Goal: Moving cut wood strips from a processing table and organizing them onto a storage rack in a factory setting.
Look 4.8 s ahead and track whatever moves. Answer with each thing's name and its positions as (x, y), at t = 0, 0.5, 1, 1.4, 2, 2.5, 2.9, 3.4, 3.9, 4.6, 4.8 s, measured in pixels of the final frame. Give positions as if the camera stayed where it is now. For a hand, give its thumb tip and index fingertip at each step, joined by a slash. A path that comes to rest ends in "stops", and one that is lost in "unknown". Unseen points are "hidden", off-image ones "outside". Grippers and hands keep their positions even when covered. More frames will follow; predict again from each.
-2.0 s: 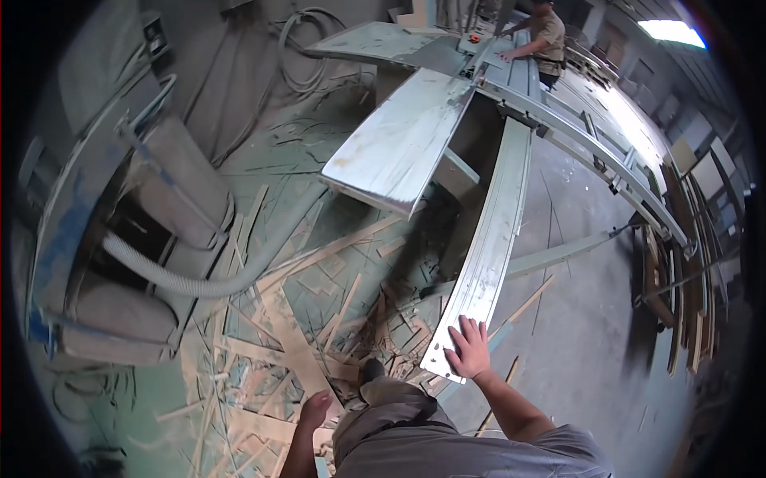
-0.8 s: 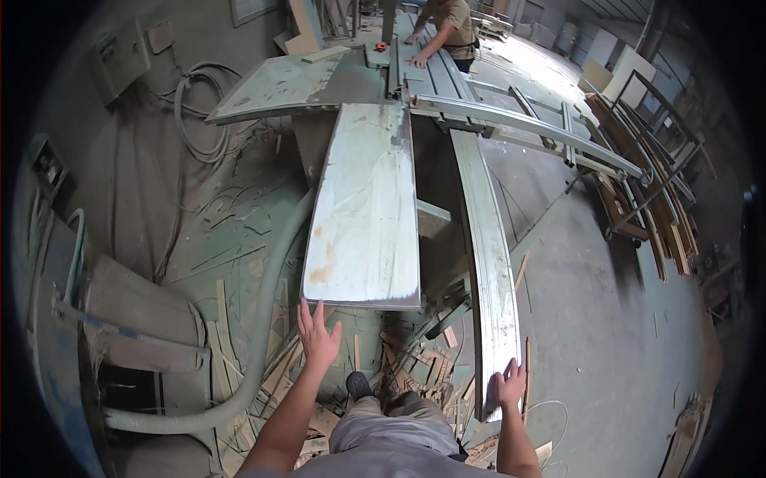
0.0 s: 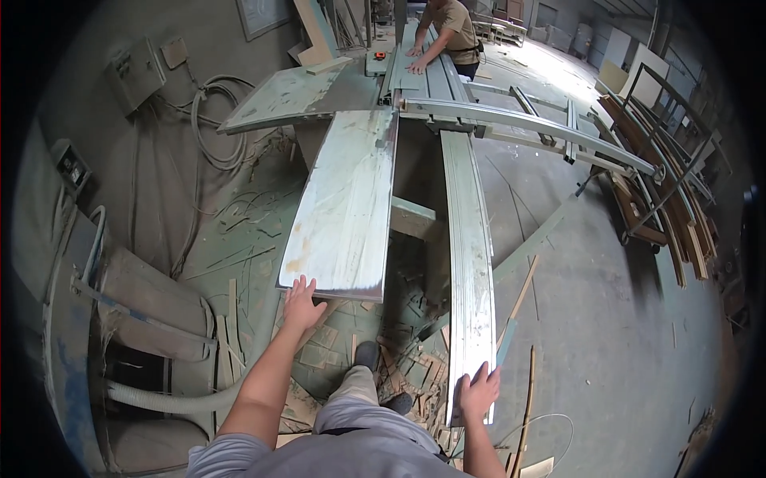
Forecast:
left hand: (324, 304)/(312, 279) (314, 295)/(309, 285) (317, 293)/(311, 286) (317, 293)/(310, 286) (318, 293)/(311, 285) (319, 293)/(311, 286) (319, 293)/(311, 286) (317, 296)/(310, 286) (319, 300)/(311, 287) (329, 284)/(319, 264) (330, 282)/(319, 261)

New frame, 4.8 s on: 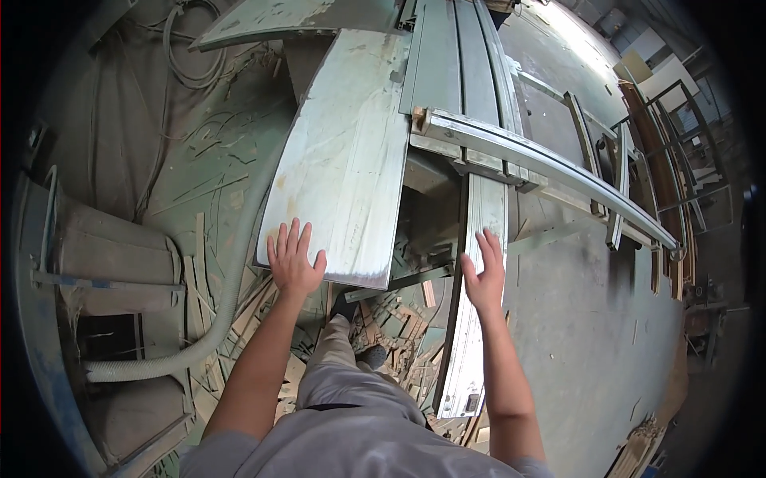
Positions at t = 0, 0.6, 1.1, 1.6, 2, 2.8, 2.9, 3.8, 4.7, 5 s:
long narrow green wood strip: (412, 62) (412, 62) (412, 62) (412, 62) (397, 135) (408, 301) (410, 321) outside outside outside
metal sliding saw table with crosscut fence: (476, 69) (465, 83) (462, 106) (468, 135) (484, 177) (510, 353) (509, 370) outside outside outside
wide green wood board: (436, 62) (436, 62) (394, 85) (404, 117) (430, 174) (456, 418) (455, 434) outside outside outside
left hand: (320, 254)/(308, 226) (320, 263)/(312, 233) (323, 260)/(316, 231) (360, 290)/(363, 288) (370, 295)/(378, 295) (366, 393)/(369, 386) (364, 403)/(367, 396) (355, 470)/(359, 464) outside outside
right hand: (466, 258)/(479, 237) (426, 159)/(437, 154) (422, 206)/(432, 206) (409, 264)/(422, 259) (394, 322)/(412, 314) (381, 425)/(398, 412) (379, 435)/(395, 423) outside outside outside

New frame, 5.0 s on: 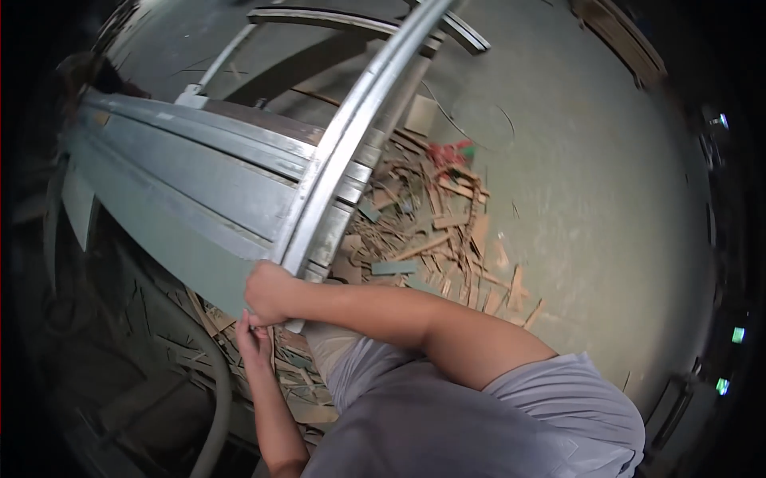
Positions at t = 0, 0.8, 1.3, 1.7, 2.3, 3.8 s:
long narrow green wood strip: (132, 229) (151, 301) (185, 320) (201, 324) (217, 338) (328, 477)
metal sliding saw table with crosscut fence: (197, 173) (182, 262) (225, 305) (241, 308) (233, 315) (77, 128)
wide green wood board: (150, 217) (157, 340) (206, 364) (223, 366) (169, 357) (169, 357)
left hand: (244, 314)/(247, 313) (342, 359)/(340, 352) (370, 366)/(364, 361) (381, 368)/(376, 364) (394, 375)/(394, 373) outside
right hand: (258, 320)/(271, 303) (366, 377)/(366, 348) (396, 383)/(393, 352) (408, 382)/(405, 355) (401, 384)/(396, 360) outside

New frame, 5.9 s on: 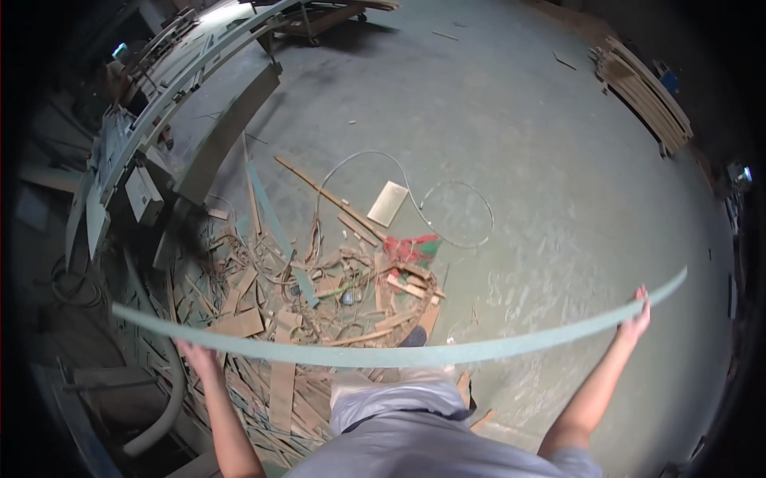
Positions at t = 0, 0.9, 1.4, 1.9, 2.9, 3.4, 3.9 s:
long narrow green wood strip: (401, 356) (455, 92) (478, 49) (465, 19) (460, 10) outside outside
left hand: (196, 334)/(181, 328) (419, 51)/(420, 53) (456, 0)/(453, 3) (452, 11)/(448, 24) (444, 8)/(448, 10) outside outside
right hand: (647, 298)/(643, 288) (634, 247)/(631, 250) (578, 114)/(583, 113) (538, 35)/(539, 38) (536, 11)/(534, 13) (538, 36)/(541, 37) (521, 29)/(521, 30)

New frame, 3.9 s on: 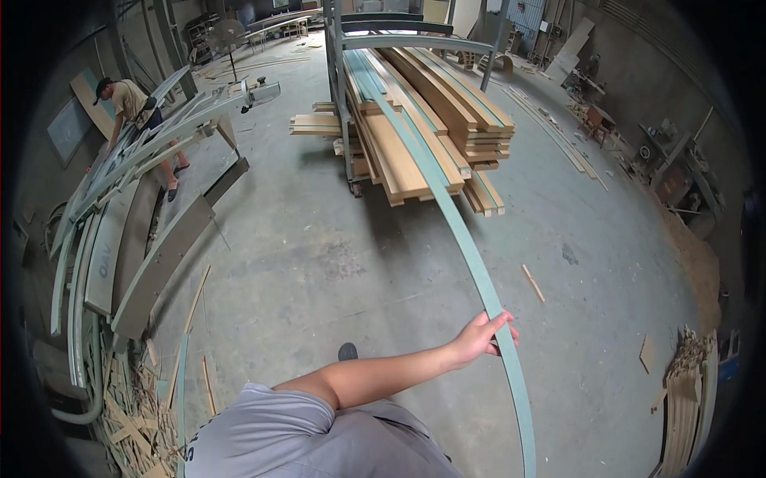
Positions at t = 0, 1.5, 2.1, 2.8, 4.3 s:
long narrow green wood strip: (487, 293) (361, 74) (343, 56) (340, 48) (334, 43)
left hand: (504, 314)/(510, 321) (398, 133)/(407, 144) (379, 96)/(385, 102) (373, 95)/(376, 100) (334, 134)/(337, 136)
right hand: outside (416, 152)/(415, 154) (390, 127)/(405, 124) (370, 102)/(379, 98) (369, 91)/(374, 88)

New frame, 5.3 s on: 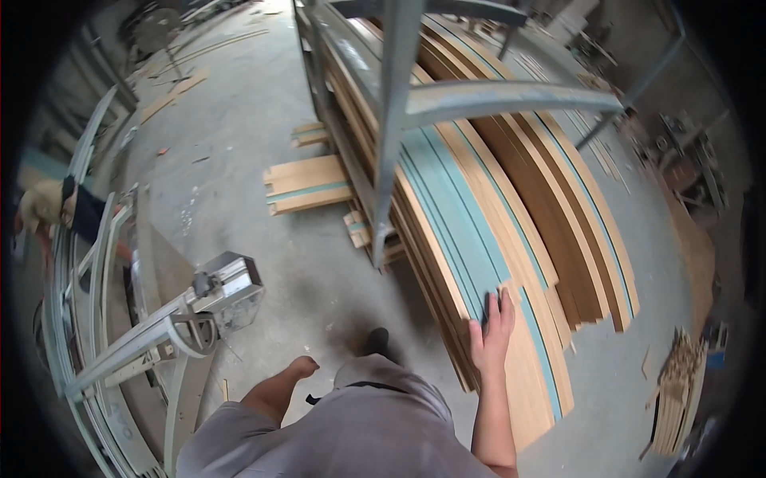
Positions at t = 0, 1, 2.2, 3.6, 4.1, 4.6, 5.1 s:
long narrow green wood strip: (437, 179) (445, 372) hidden hidden hidden hidden hidden
wide green wood board: hidden hidden hidden (101, 460) (101, 460) (106, 465) (114, 475)
left hand: (321, 363)/(319, 364) outside outside outside unknown
right hand: (479, 321)/(497, 297) outside/(391, 472) outside unknown

